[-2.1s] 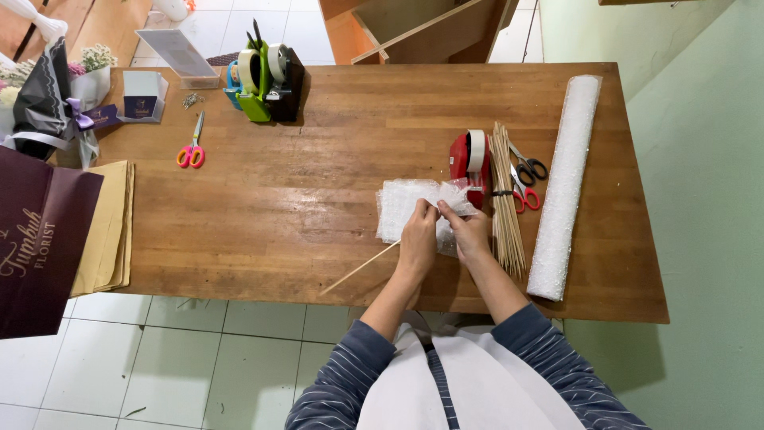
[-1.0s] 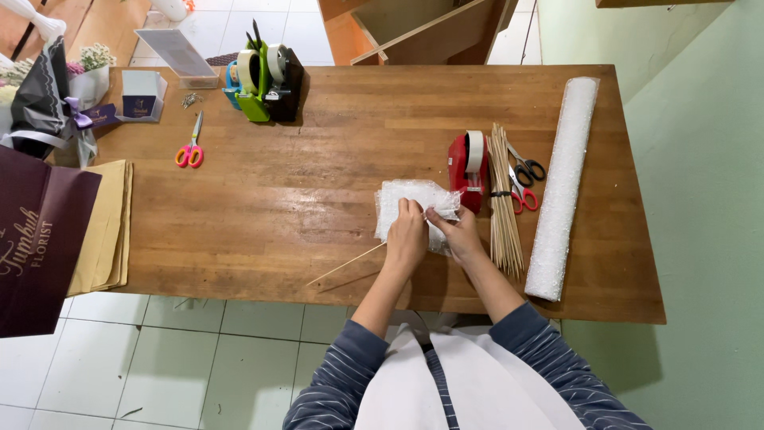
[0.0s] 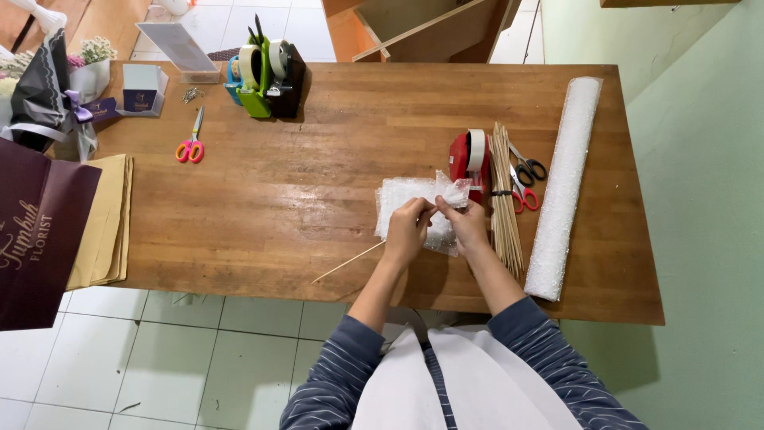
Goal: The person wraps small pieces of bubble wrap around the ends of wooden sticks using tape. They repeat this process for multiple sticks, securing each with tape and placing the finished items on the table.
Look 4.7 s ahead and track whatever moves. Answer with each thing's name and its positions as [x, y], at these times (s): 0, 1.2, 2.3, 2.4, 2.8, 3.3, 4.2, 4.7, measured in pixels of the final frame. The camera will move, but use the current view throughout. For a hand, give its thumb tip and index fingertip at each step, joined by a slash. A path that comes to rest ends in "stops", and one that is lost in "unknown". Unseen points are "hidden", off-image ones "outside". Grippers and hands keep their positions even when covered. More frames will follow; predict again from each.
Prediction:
wooden stick with bubble wrap tip: [388, 240] [387, 245] [384, 233] [386, 234] [391, 241] [407, 245] stops
left hand: [435, 209]/[433, 213] [430, 219]/[420, 209] [428, 215]/[428, 217] [431, 215]/[429, 218] [431, 213]/[432, 217] [420, 204]/[421, 203] stops
right hand: [433, 196]/[441, 203] [420, 202]/[427, 203] [428, 199]/[437, 206] [427, 198]/[439, 205] [437, 194]/[442, 203] [467, 185]/[481, 186] [495, 190]/[489, 189] [480, 192]/[480, 202]

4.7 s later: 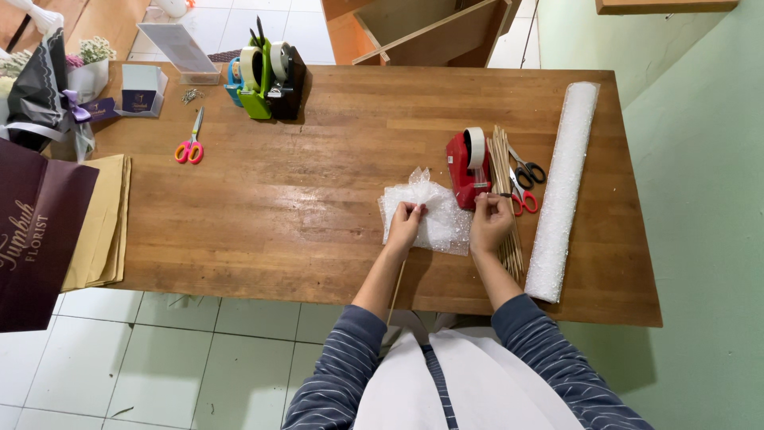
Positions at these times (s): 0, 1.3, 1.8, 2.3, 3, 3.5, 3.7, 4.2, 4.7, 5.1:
wooden stick with bubble wrap tip: [405, 251] [405, 249] [405, 249] [406, 249] [408, 247] [418, 244] [419, 244] [408, 242] [407, 238] [412, 236]
right hand: [481, 193]/[480, 203] [482, 193]/[481, 205] [483, 195]/[482, 207] [481, 200]/[483, 211] [433, 206]/[438, 213] [424, 200]/[432, 205] [424, 199]/[433, 203] [423, 207]/[430, 208] [426, 206]/[432, 208] [430, 206]/[436, 206]

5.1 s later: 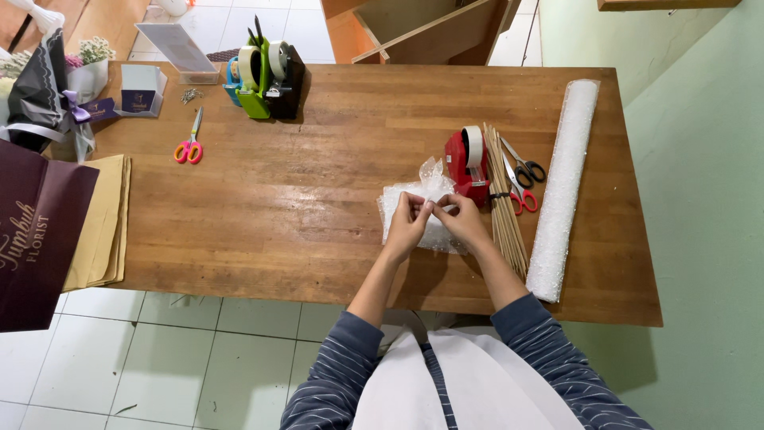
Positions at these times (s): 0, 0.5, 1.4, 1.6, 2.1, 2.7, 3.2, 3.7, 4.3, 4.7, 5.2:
wooden stick with bubble wrap tip: [411, 238] [411, 241] [409, 242] [409, 242] [411, 244] [407, 243] [406, 244] [400, 245] [400, 242] [404, 240] [392, 240]

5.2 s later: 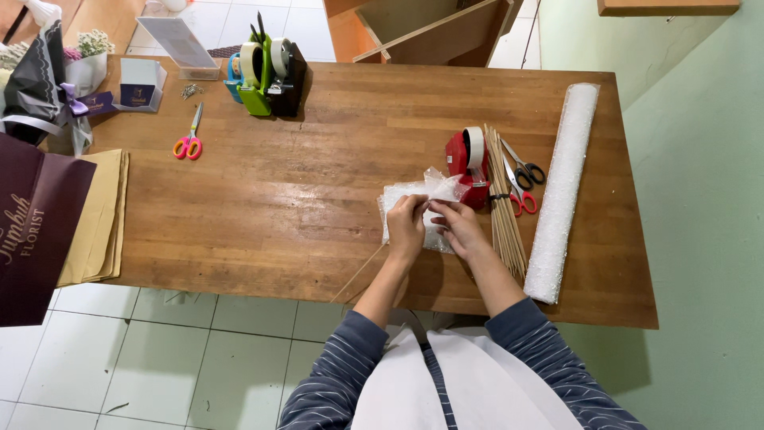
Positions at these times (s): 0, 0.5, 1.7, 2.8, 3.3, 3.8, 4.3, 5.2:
wooden stick with bubble wrap tip: [393, 239] [395, 237] [397, 242] [398, 243] [396, 244] [389, 245] [373, 218] [356, 206]
left hand: [426, 203]/[428, 197] [423, 208]/[429, 208] [434, 222]/[435, 215] [434, 213]/[429, 213] [433, 211]/[428, 218] [416, 209]/[419, 205] [382, 191]/[388, 176] [428, 230]/[409, 205]
right hand: [430, 201]/[434, 202] [435, 195]/[441, 197] [454, 188]/[444, 196] [446, 193]/[452, 185] [445, 193]/[453, 187] [460, 189]/[455, 194] [448, 203]/[449, 200] [498, 206]/[513, 208]

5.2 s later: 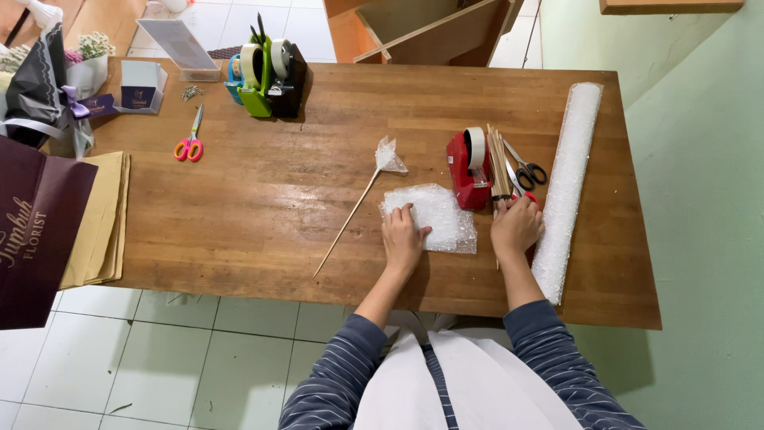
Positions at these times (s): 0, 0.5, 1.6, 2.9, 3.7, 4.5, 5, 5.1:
small bunch of loose wooden sticks: hidden hidden [480, 218] [473, 235] [449, 231] [412, 223] [416, 184] [429, 185]
left hand: [430, 231]/[411, 206] [429, 230]/[411, 205] [464, 257]/[459, 252] [471, 276]/[460, 289] [401, 260]/[398, 263] [365, 239]/[366, 241] [396, 240]/[398, 238] [411, 230]/[415, 232]
right hand: [500, 206]/[514, 208] [494, 212]/[507, 213] [487, 209]/[486, 209] [486, 211]/[489, 207] [488, 217]/[488, 207] [499, 204]/[506, 193] [478, 213]/[499, 196] [485, 216]/[497, 197]

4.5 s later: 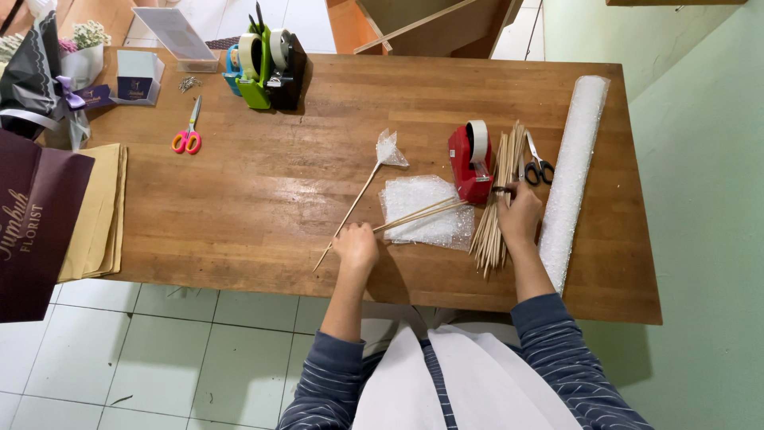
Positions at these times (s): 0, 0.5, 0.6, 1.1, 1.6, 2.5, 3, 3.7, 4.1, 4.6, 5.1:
red tape dispenser: [472, 161] [472, 161] [472, 161] [471, 161] [491, 157] [499, 157] stops
tied bundle of wooden sticks: [501, 195] [504, 190] [504, 189] [529, 186] stops
small bunch of loose wooden sticks: [413, 217] [418, 178] [431, 179] [431, 188] [432, 186] [475, 186] [468, 183] [466, 178] stops
single wooden stick: hidden hidden hidden hidden hidden [482, 180] [483, 183] [452, 187] [463, 193] [468, 187] [503, 178]
small bubble wrap piece: [427, 213] [427, 213] [427, 213] [427, 213] [427, 213] [430, 211] [434, 208] [420, 208] [417, 209] [418, 215] [413, 207]
red-handled scissors: [528, 192] [531, 194] [531, 192] [545, 191] stops
left hand: [365, 233]/[367, 235] [397, 235]/[399, 233] [412, 225]/[416, 227] [422, 220]/[428, 232] [423, 224]/[425, 235] [434, 250]/[441, 235] [422, 214]/[428, 212] [424, 220]/[395, 207] [426, 214]/[420, 208] [418, 224]/[422, 213] [414, 211]/[411, 201]
right hand: [501, 199]/[508, 188] [480, 207]/[502, 190] [487, 210]/[500, 191] [485, 197]/[493, 177] [490, 185]/[513, 168] [480, 204]/[485, 199] [487, 204]/[488, 204] [448, 209]/[450, 207] [456, 197]/[444, 204] [457, 191]/[448, 201] [475, 183]/[464, 186]

